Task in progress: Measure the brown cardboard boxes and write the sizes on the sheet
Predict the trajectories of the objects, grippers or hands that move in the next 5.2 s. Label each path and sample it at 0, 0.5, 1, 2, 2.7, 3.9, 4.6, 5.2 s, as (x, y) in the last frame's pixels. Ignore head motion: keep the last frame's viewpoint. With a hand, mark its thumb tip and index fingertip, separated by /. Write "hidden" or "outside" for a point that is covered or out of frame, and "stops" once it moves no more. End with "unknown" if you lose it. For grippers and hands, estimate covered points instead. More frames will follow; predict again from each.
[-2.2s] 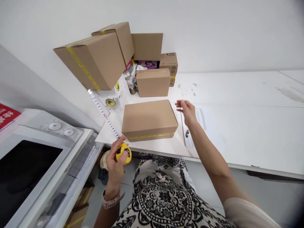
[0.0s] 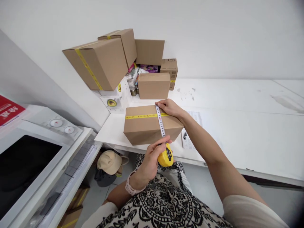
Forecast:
yellow tape measure: (165, 156) (165, 157) (165, 156) (172, 145) (153, 129) stops
black and white pen: (185, 136) (185, 136) (185, 136) (185, 136) (244, 125) (229, 126) stops
left hand: (167, 144)/(171, 138) (167, 144)/(171, 138) (166, 144)/(171, 138) (177, 150)/(175, 135) (184, 132)/(187, 127) (199, 130)/(199, 128) stops
right hand: (157, 103)/(155, 109) (157, 103)/(155, 109) (157, 104)/(157, 109) (197, 132)/(197, 133) (226, 123)/(222, 123) (208, 130)/(212, 132) stops

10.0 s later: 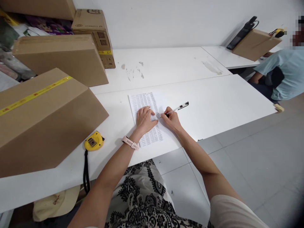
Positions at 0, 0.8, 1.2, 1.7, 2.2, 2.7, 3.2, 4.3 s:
brown cardboard box with yellow tape: (48, 122) (48, 122) (48, 122) (48, 122) (48, 122) (48, 122) (56, 146) (87, 139)
yellow tape measure: (94, 141) (94, 141) (94, 141) (95, 142) (102, 183) outside outside outside
black and white pen: (175, 110) (178, 110) (159, 124) (140, 146) stops
left hand: (156, 120)/(154, 116) (156, 120)/(154, 116) (142, 121)/(143, 117) (103, 144)/(97, 134) (114, 191)/(96, 158) outside outside outside
right hand: (162, 115)/(166, 117) (163, 113)/(166, 114) (165, 113)/(158, 107) (153, 129)/(149, 122) (105, 175)/(108, 164) (97, 94)/(106, 102) (97, 120)/(109, 125) (124, 115)/(134, 125)

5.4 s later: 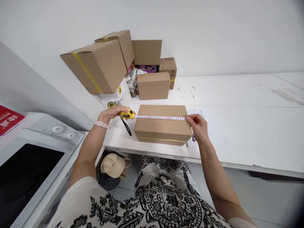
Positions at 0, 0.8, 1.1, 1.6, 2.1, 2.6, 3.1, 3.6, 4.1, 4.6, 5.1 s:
yellow tape measure: (127, 114) (130, 114) (130, 114) (130, 114) (131, 115) (131, 115) (129, 117) (168, 157) (167, 157) (169, 157) (149, 156)
left hand: (129, 112)/(135, 115) (131, 113)/(137, 114) (132, 113)/(137, 114) (132, 113)/(137, 114) (132, 113)/(137, 114) (132, 113)/(137, 114) (131, 120)/(137, 114) (174, 149)/(176, 140) (170, 145)/(171, 137) (172, 145)/(171, 136) (148, 148)/(150, 141)
right hand: (187, 117)/(189, 118) (186, 118)/(188, 120) (186, 117)/(188, 118) (187, 117)/(190, 119) (187, 117)/(190, 121) (188, 117)/(191, 122) (194, 109)/(197, 114) (165, 102)/(170, 104) (164, 105)/(168, 105) (166, 99)/(167, 105) (191, 97)/(187, 100)

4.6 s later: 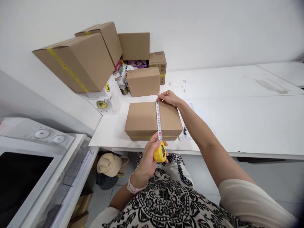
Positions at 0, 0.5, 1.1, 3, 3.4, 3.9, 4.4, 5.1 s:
brown cardboard box with yellow tape: (153, 120) (153, 120) (150, 119) (144, 106) stops
yellow tape measure: (160, 152) (139, 153) (116, 136) (145, 126) (144, 125) (144, 125) (163, 138) (174, 129)
black and white pen: (185, 130) (185, 130) (185, 130) (185, 130) (185, 130) (185, 130) (189, 123) (191, 119)
left hand: (160, 140)/(161, 132) (137, 145)/(140, 138) (114, 129)/(119, 124) (146, 116)/(149, 116) (146, 114)/(149, 113) (146, 115)/(149, 113) (168, 145)/(162, 120) (174, 135)/(178, 130)
right hand: (155, 95)/(157, 101) (178, 92)/(175, 95) (176, 130)/(178, 118) (151, 85)/(151, 93) (151, 85)/(151, 93) (151, 87)/(152, 93) (172, 127)/(173, 125) (188, 120)/(184, 117)

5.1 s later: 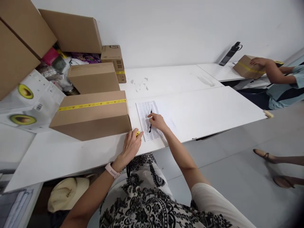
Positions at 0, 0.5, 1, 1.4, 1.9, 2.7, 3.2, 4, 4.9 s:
yellow tape measure: (138, 134) (145, 126) (142, 128) stops
black and white pen: (151, 121) (172, 117) (174, 116) stops
left hand: (139, 139)/(143, 133) (146, 130)/(149, 125) (160, 135)/(160, 127) stops
right hand: (151, 120)/(148, 118) (172, 110)/(166, 114) (162, 115)/(164, 117) (161, 118)/(166, 120) stops

